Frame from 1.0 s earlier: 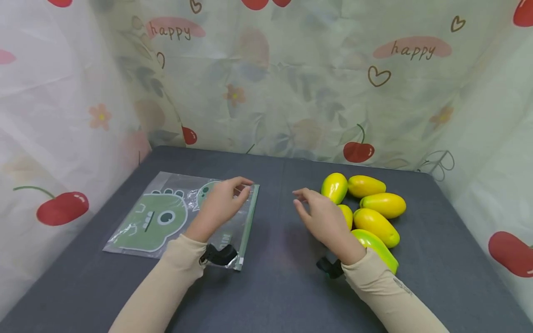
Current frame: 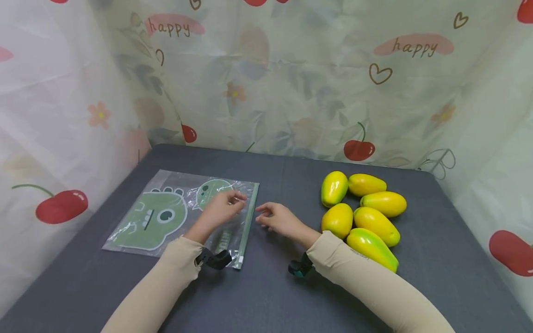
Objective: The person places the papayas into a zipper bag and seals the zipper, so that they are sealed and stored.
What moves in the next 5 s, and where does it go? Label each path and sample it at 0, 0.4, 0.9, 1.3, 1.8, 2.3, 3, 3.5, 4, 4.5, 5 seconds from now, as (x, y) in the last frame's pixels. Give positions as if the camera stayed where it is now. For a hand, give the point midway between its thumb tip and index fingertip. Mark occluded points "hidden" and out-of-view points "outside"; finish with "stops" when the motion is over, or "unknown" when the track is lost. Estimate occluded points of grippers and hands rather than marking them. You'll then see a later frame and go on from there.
clear zipper bag with green cartoon print: (183, 216) (183, 216) (183, 215) (183, 215) (184, 216) (185, 213) (205, 203) (223, 199) (226, 200) (223, 206) (222, 207)
left hand: (247, 200) (247, 210) (250, 212) (251, 212) (247, 210) (243, 196) (236, 174) (235, 169) (232, 171) (244, 175) (250, 177)
right hand: (257, 213) (254, 215) (251, 216) (250, 217) (250, 217) (248, 214) (265, 208) (279, 203) stops

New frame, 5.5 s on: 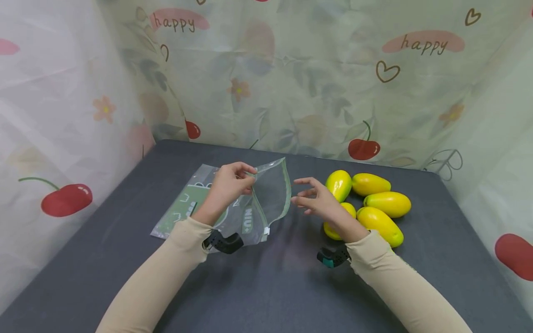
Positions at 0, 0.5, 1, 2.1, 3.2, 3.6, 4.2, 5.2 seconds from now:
yellow papaya with green streak: (376, 251) (376, 251) (376, 251) (374, 252) (374, 255) (372, 242) (341, 216) (296, 213)
right hand: (294, 189) (337, 165) (371, 188) (370, 238) (367, 246) (366, 234) (339, 211) (295, 209)

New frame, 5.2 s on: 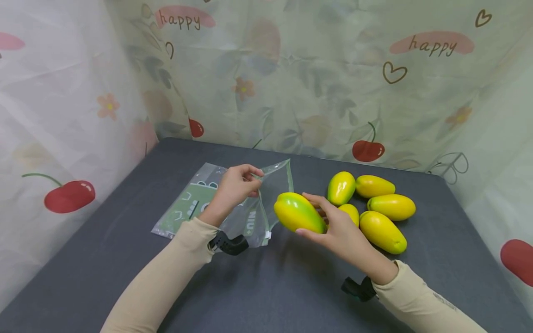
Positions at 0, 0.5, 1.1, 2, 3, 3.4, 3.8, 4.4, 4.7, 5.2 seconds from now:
yellow papaya with green streak: (300, 215) (292, 207) (290, 204) (276, 210) (273, 198) stops
right hand: (299, 210) (290, 204) (288, 201) (288, 201) (292, 201) (311, 188) (342, 181) (350, 208) (346, 216) (340, 216)

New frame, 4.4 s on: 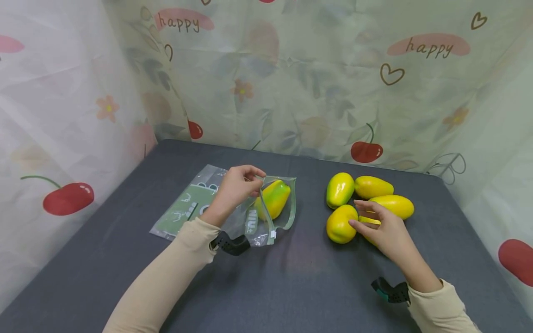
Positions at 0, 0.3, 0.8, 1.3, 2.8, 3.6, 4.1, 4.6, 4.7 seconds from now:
yellow papaya: (342, 224) (342, 224) (341, 223) (335, 223) (330, 218) (321, 210) (307, 214) (293, 217) (291, 217)
right hand: (348, 209) (345, 217) (339, 217) (332, 217) (329, 214) (321, 208) (305, 211) (293, 215) (292, 215)

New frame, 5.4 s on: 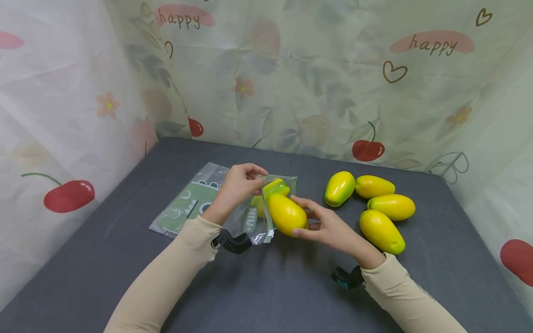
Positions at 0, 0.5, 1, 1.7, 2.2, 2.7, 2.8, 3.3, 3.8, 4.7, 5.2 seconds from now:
yellow papaya: (287, 215) (276, 218) (264, 218) (258, 220) stops
right hand: (291, 212) (289, 212) (282, 215) (279, 219) (281, 220) (300, 211) (306, 208) (335, 200) (361, 206) (380, 216) (376, 222)

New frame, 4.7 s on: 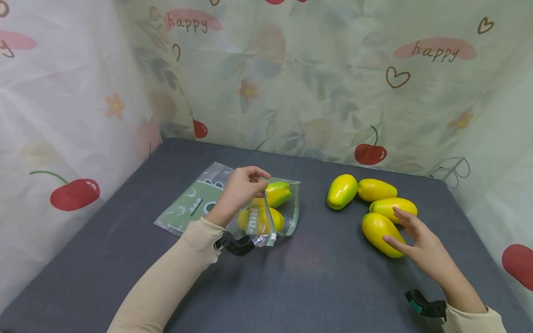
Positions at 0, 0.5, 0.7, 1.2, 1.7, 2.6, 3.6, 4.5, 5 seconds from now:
yellow papaya: (384, 235) (383, 235) (381, 236) (374, 239) (369, 238) (354, 219) (322, 216) (299, 225) (289, 222)
right hand: (383, 218) (379, 225) (378, 227) (371, 232) (364, 230) (352, 214) (321, 213) (298, 220) (293, 219)

